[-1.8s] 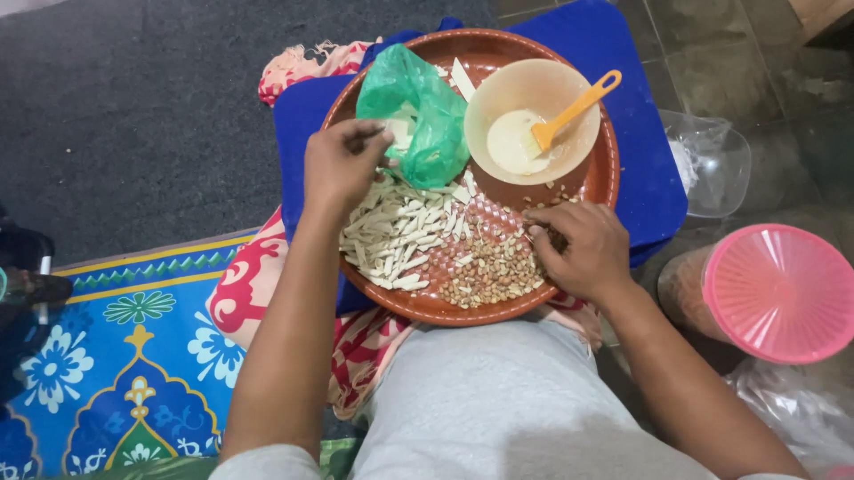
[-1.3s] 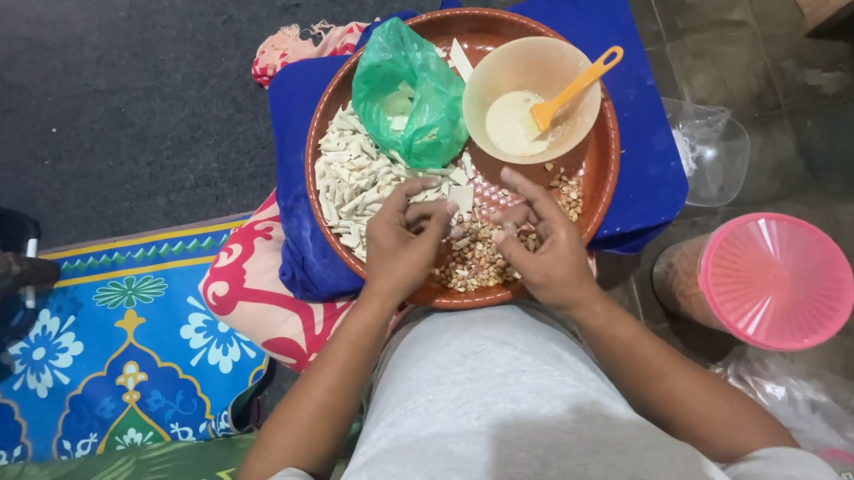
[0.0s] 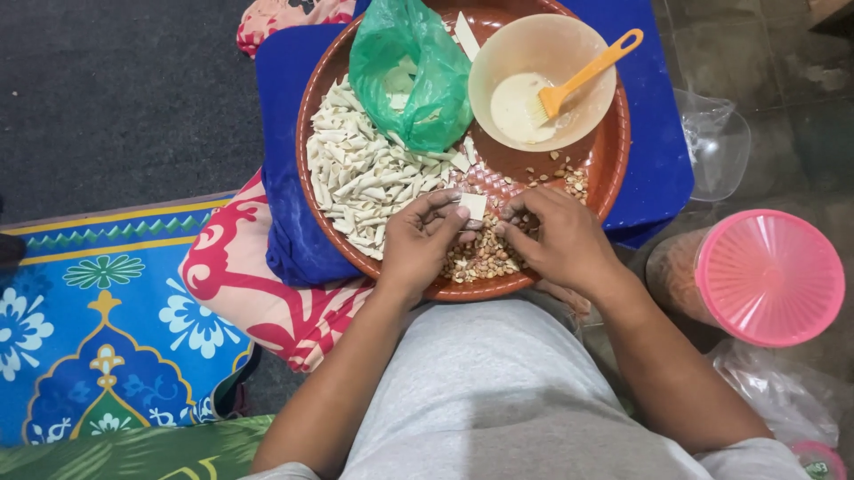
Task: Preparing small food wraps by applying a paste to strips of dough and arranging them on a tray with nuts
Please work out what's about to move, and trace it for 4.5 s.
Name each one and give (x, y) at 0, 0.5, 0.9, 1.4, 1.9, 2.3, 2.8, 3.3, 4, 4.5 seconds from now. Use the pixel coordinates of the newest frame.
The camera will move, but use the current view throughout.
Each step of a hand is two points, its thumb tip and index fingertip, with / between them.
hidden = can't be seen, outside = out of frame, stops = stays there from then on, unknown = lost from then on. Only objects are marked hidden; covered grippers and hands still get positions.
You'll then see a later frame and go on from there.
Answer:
small square of dough: (472, 205) (480, 211) (471, 208) (468, 203) (471, 204) (469, 207) (478, 211) (478, 211) (476, 208) (484, 142)
left hand: (462, 213)/(457, 196) (468, 216)/(463, 203) (458, 210)/(455, 197) (454, 206)/(453, 194) (459, 209)/(457, 198) (461, 210)/(457, 200) (470, 215)/(465, 205) (471, 223)/(469, 211) (471, 218)/(453, 201) (472, 146)/(457, 132)
right hand: (507, 233)/(512, 217) (504, 214)/(504, 201) (513, 211)/(515, 200) (538, 237)/(529, 224) (519, 240)/(519, 224) (502, 246)/(503, 236) (489, 237)/(488, 225) (489, 221)/(490, 210) (490, 226)/(486, 219) (606, 70)/(649, 42)

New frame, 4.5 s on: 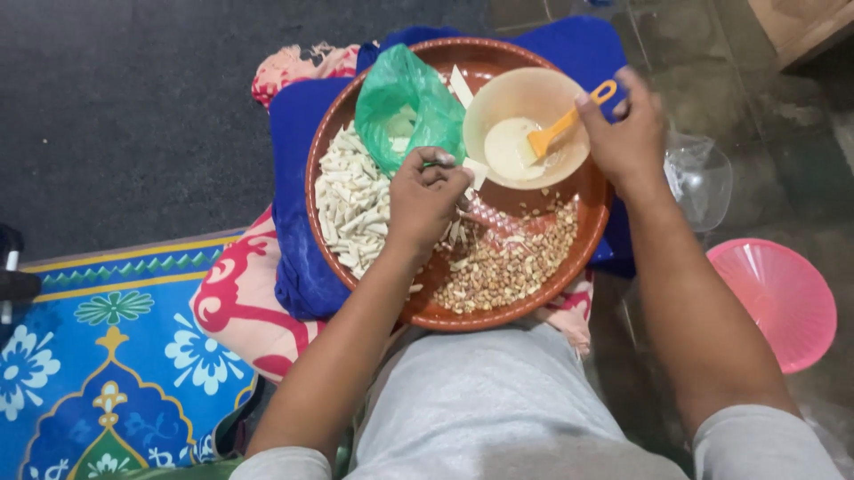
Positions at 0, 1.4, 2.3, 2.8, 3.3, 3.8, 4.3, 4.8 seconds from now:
orange pastry brush: (566, 121) (590, 110) (578, 115) stops
small square of dough: (474, 172) (507, 119) (521, 120) (519, 125) (522, 122) (523, 130) (521, 130) (521, 144)
left hand: (463, 176)/(449, 164) (503, 116)/(476, 112) (507, 120)/(479, 107) (513, 127)/(486, 112) (516, 126)/(480, 112) (524, 131)/(483, 118) (513, 131)/(479, 114) (514, 145)/(482, 122)
right hand: (585, 103)/(621, 77) (641, 106)/(620, 104) (542, 123)/(537, 110) (535, 130)/(531, 127) (534, 136)/(533, 126) (533, 156)/(525, 130) (537, 155)/(530, 133) (532, 146)/(531, 138)

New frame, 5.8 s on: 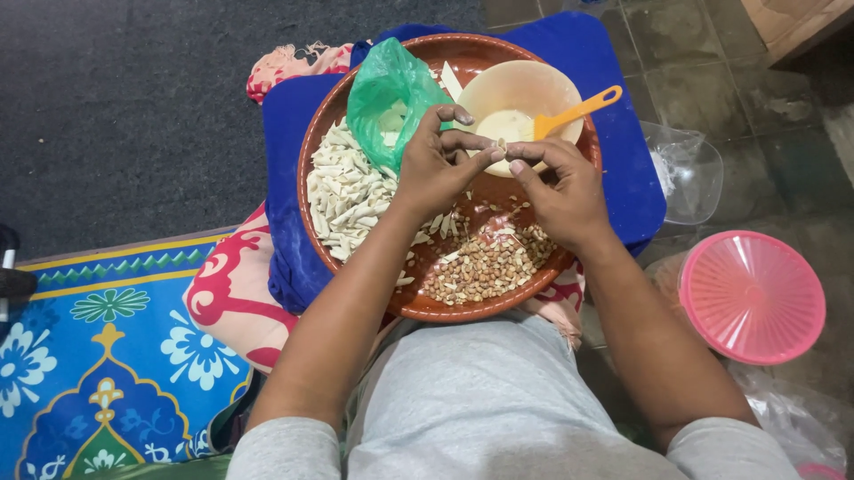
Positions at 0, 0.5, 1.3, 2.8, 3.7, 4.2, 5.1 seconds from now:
small square of dough: (500, 148) (490, 164) (460, 207) (419, 233) (456, 227) (405, 236) hidden
left hand: (494, 153)/(463, 122) (485, 169)/(474, 132) (453, 201)/(455, 180) (406, 241)/(394, 232) (424, 246)/(412, 227) (302, 238)/(284, 231) (345, 189)/(329, 171)
right hand: (512, 167)/(507, 152) (505, 183)/(498, 167) (511, 220)/(502, 209) (482, 240)/(477, 214) (468, 240)/(466, 224) (418, 242)/(415, 226) (431, 238)/(418, 220)

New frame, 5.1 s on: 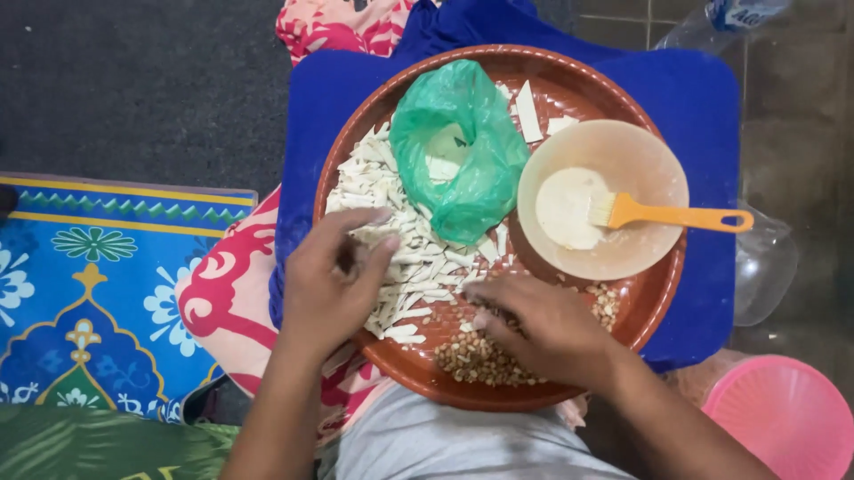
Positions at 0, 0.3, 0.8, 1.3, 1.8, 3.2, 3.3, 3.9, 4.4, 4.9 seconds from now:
left hand: (399, 244)/(385, 219) (431, 180)/(453, 161) (444, 150)/(443, 179) (488, 203)/(487, 162) (445, 168)/(473, 164) (470, 138)/(469, 132) (478, 128)/(475, 124) (450, 110)/(445, 114) (446, 104)/(443, 113) (448, 142)/(442, 113)
right hand: (483, 320)/(471, 288) (501, 336)/(481, 306) (519, 335)/(504, 312) (531, 335)/(517, 315) (533, 332)/(520, 313) (526, 334)/(517, 318) (526, 334)/(517, 318) (526, 334)/(520, 319) (527, 333)/(520, 317) (532, 329)/(522, 315)

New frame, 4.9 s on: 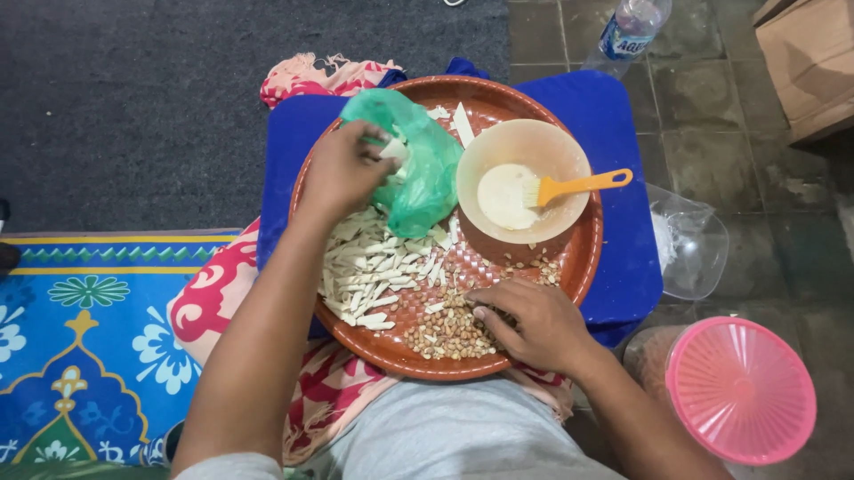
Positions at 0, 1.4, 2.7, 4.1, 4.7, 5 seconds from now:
orange pastry brush: (578, 185) (578, 185) (588, 196) (581, 199) (590, 202) (591, 204)
pale strip of dough squares: (395, 152) (395, 152) (501, 198) (510, 205) (509, 203) (506, 199)
left hand: (393, 165)/(386, 143) (393, 161)/(386, 153) (474, 180)/(480, 166) (487, 189)/(463, 141) (480, 185)/(458, 141) (474, 183)/(451, 138)
right hand: (482, 311)/(473, 301) (620, 218)/(647, 188) (632, 201)/(607, 185) (626, 210)/(603, 194) (637, 215)/(617, 197) (637, 216)/(615, 201)

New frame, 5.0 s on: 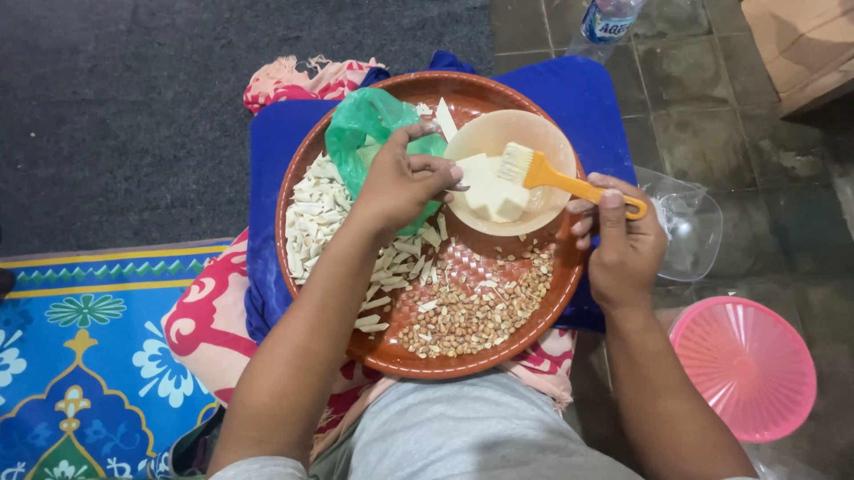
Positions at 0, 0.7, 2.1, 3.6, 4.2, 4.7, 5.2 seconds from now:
orange pastry brush: (571, 184) (542, 209) (551, 146) (545, 148) stops
left hand: (453, 172)/(430, 130) (446, 170)/(425, 129) (454, 189)/(453, 135) (456, 188)/(442, 152) (469, 194)/(451, 167) (476, 203)/(454, 169) (481, 195)/(454, 168)
right hand: (617, 192)/(596, 179) (562, 231)/(555, 228) (585, 112)/(568, 126) (472, 293)/(475, 290) (500, 208)/(501, 198) (499, 192)/(500, 191) (503, 193)/(495, 189)

